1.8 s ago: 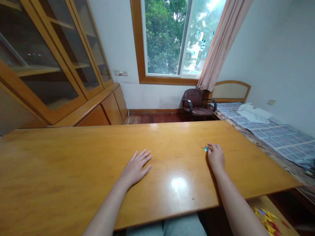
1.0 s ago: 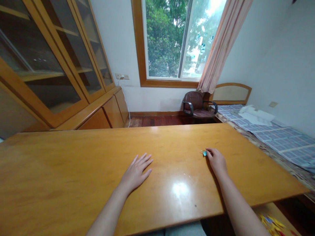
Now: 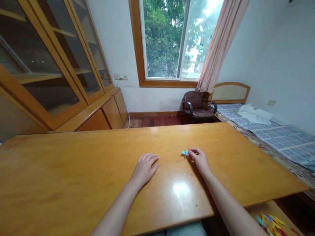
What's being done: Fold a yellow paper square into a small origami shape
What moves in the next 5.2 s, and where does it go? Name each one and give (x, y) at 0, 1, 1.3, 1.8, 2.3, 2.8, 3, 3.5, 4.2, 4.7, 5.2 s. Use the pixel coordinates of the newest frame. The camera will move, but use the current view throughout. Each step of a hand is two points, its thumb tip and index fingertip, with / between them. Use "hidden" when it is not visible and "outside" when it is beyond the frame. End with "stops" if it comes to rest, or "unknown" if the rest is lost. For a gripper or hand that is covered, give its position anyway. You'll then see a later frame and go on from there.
small light-blue origami crane: (185, 153) (168, 161) stops
left hand: (157, 165)/(159, 159) (166, 161)/(166, 164) (164, 159)/(165, 164) (164, 160)/(164, 166) (164, 161)/(163, 166) (164, 159)/(164, 164) (163, 159)/(165, 161) (166, 161)/(166, 161) (165, 159)/(165, 160) (165, 159)/(165, 160) (163, 158)/(163, 158)
right hand: (189, 151)/(189, 152) (172, 160)/(171, 161) (172, 160)/(171, 160) (170, 162)/(169, 162) (169, 164)/(168, 162) (171, 162)/(169, 162) (171, 162)/(169, 162) (171, 162)/(170, 162) (172, 160)/(170, 157) (172, 160)/(170, 161) (172, 160)/(170, 162)

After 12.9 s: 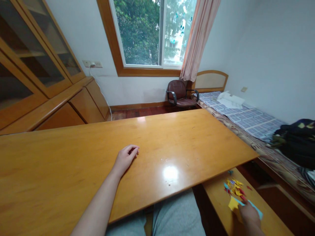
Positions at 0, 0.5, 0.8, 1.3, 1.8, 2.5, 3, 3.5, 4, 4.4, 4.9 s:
yellow paper square: (235, 204) (252, 198) (226, 180) (170, 142) (143, 149) (140, 154) stops
right hand: (242, 204)/(240, 203) (259, 194)/(262, 194) unknown

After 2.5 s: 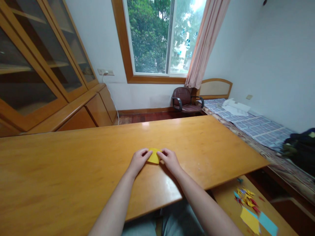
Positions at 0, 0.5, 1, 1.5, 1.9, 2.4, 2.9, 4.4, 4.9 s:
yellow paper square: (154, 156) (154, 156) (154, 157) (154, 157) (154, 157) (154, 156) (153, 155) (143, 146) (133, 148)
left hand: (152, 152)/(152, 156) (152, 152)/(151, 157) (152, 151)/(152, 155) (152, 150)/(153, 155) (152, 150)/(153, 154) (151, 150)/(152, 154) (150, 149)/(151, 153) (140, 144)/(138, 147) (129, 145)/(129, 145)
right hand: (159, 152)/(159, 156) (160, 151)/(159, 155) (159, 151)/(159, 156) (159, 151)/(159, 156) (159, 151)/(159, 156) (160, 151)/(159, 152) (161, 153)/(162, 145) (153, 149)/(147, 144) (154, 145)/(152, 142)

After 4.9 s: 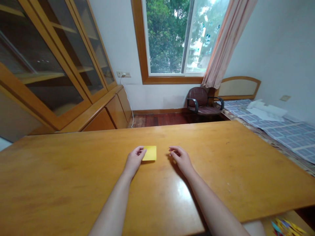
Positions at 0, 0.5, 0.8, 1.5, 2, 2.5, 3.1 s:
yellow paper square: (149, 153) (122, 162) (123, 161) (116, 162) stops
left hand: (146, 150)/(145, 150) (116, 158)/(115, 149) (128, 170)/(128, 159) (119, 167)/(118, 158) stops
right hand: (172, 153)/(169, 149) (171, 153)/(168, 150) (170, 152)/(168, 150) (169, 155)/(165, 154) (168, 164)/(164, 161) (170, 179)/(165, 173) (172, 176)/(167, 171)

